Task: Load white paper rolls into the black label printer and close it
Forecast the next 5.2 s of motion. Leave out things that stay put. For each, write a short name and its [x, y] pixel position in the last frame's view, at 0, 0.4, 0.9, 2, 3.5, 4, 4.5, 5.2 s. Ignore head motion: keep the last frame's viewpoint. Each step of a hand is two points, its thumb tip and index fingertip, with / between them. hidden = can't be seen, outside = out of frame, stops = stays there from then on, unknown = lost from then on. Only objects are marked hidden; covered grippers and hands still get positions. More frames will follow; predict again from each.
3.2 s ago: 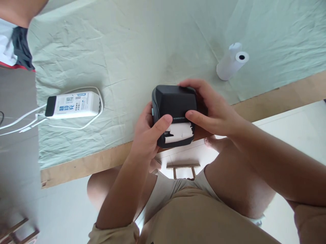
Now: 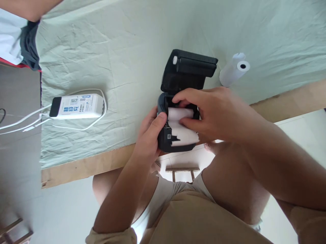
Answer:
white paper roll with wide core: [180, 115] [225, 84] [209, 95] stops
white paper roll with narrow core: [234, 73] [234, 73] [234, 73] [233, 76] [179, 123] [180, 122] stops
left hand: [167, 106]/[174, 111] [161, 109]/[169, 110] [160, 110]/[168, 110] [161, 110]/[168, 110] [183, 126]/[164, 97] [182, 128]/[165, 99] [184, 123]/[167, 101] [179, 121]/[167, 105]
right hand: [186, 121]/[176, 110] [203, 92]/[211, 86] [210, 90]/[219, 76] [227, 90]/[226, 62] [203, 117]/[201, 116] [204, 101]/[200, 110] [192, 117]/[183, 105] [190, 113]/[186, 119]

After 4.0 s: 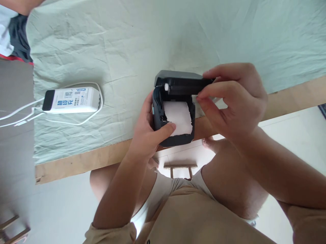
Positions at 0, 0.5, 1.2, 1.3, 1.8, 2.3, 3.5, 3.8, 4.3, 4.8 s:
white paper roll with narrow core: [177, 114] [177, 113] [176, 113] [175, 112] [173, 111] [174, 114] [177, 133] [180, 128] [176, 128] [175, 133]
left hand: [180, 122]/[162, 93] [182, 116]/[165, 95] [177, 115]/[165, 99] [176, 114]/[165, 99] [172, 112]/[166, 98] [174, 113]/[162, 99] [169, 112]/[164, 105] [157, 99]/[166, 98] [150, 97]/[158, 108] [154, 98]/[161, 110]
right hand: [202, 94]/[198, 103] [190, 111]/[181, 98] [188, 107]/[183, 113] [187, 107]/[183, 113] [188, 111]/[185, 113] [191, 122]/[185, 127] [180, 119]/[202, 112] [180, 115]/[200, 110] [187, 117]/[203, 113] [186, 122]/[203, 114]

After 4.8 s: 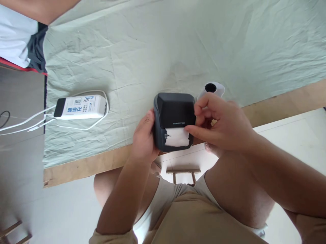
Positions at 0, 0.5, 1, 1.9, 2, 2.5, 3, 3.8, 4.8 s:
white paper roll with wide core: [210, 91] [210, 91] [210, 91] [210, 91] [210, 91] [217, 89] [175, 113] [181, 135] [180, 138]
white paper roll with narrow core: [177, 137] [176, 116] [206, 92] [226, 75] stops
left hand: [156, 105]/[163, 115] [154, 101]/[165, 108] [153, 105]/[168, 112] [154, 102]/[170, 109] [153, 101]/[169, 109] [160, 106]/[169, 106] [167, 109]/[169, 106] [178, 124]/[160, 98] [155, 106]/[165, 110]
right hand: [187, 126]/[202, 119] [192, 97]/[196, 103] [200, 97]/[200, 81] [222, 86]/[226, 66] [202, 98]/[205, 79] [211, 101]/[215, 81] [189, 111]/[184, 120] [218, 94]/[214, 78] [182, 117]/[176, 96]

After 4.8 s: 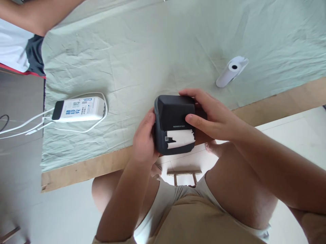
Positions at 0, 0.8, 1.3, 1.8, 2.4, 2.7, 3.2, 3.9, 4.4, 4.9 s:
white paper roll with wide core: [180, 138] [176, 111] [179, 117] [230, 83] [206, 91] stops
white paper roll with narrow core: [229, 73] [229, 73] [229, 73] [229, 73] [229, 73] [231, 72] [229, 74] [180, 105] [173, 112] [176, 113]
left hand: [154, 106]/[164, 110] [152, 106]/[162, 111] [160, 107]/[170, 110] [156, 106]/[167, 110] [158, 105]/[166, 110] [157, 104]/[167, 109] [158, 105]/[167, 108] [165, 109]/[169, 108] [167, 110]/[169, 111] [168, 108]/[170, 111]
right hand: [181, 117]/[175, 96] [200, 80]/[210, 86] [180, 122]/[170, 109] [200, 88]/[217, 87] [237, 73]/[238, 49] [216, 82]/[225, 61] [219, 82]/[220, 70] [184, 111]/[182, 105] [186, 108]/[177, 114] [184, 109]/[178, 110]

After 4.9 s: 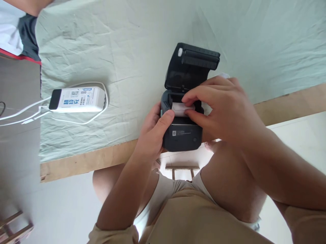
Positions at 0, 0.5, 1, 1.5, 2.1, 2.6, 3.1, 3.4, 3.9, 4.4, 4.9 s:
white paper roll with narrow core: [182, 109] [183, 113] [182, 117] [180, 115] [184, 118] [187, 135] [189, 132] [183, 136] [186, 117] [223, 78] [254, 64]
left hand: [175, 103]/[175, 106] [172, 104]/[174, 108] [191, 126]/[162, 88] [190, 118]/[161, 90] [190, 127]/[161, 89] [181, 119]/[166, 97] [159, 99]/[171, 98] [154, 96]/[165, 110] [167, 99]/[177, 107] [170, 103]/[176, 105] [167, 105]/[174, 105]
right hand: [191, 105]/[184, 105] [203, 111]/[198, 123] [211, 105]/[215, 102] [184, 128]/[183, 125] [209, 109]/[216, 72] [192, 113]/[218, 117] [190, 113]/[212, 117] [190, 126]/[212, 115] [201, 102]/[211, 104] [218, 77]/[220, 63] [234, 74]/[247, 61]

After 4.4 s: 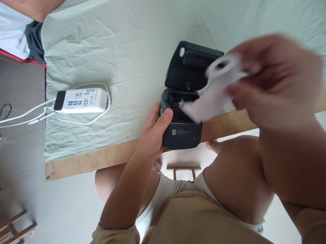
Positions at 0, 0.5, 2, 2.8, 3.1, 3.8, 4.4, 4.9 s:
white paper roll with wide core: [217, 85] [217, 85] [181, 112] [182, 118] [185, 139] [184, 135] [183, 108] [186, 111]
white paper roll with narrow core: [220, 78] [253, 64] [248, 65] stops
left hand: [170, 103]/[177, 105] [167, 105]/[174, 105] [170, 104]/[174, 105] [184, 126]/[168, 102] [180, 124]/[172, 102] [163, 103]/[168, 111] [163, 100]/[173, 104] [169, 105]/[179, 107]
right hand: [216, 78]/[218, 63] [234, 74]/[246, 61] [194, 113]/[193, 120] [220, 109]/[227, 65] [191, 118]/[190, 88] [192, 119]/[192, 96] [199, 98]/[204, 99] [189, 117]/[182, 105]

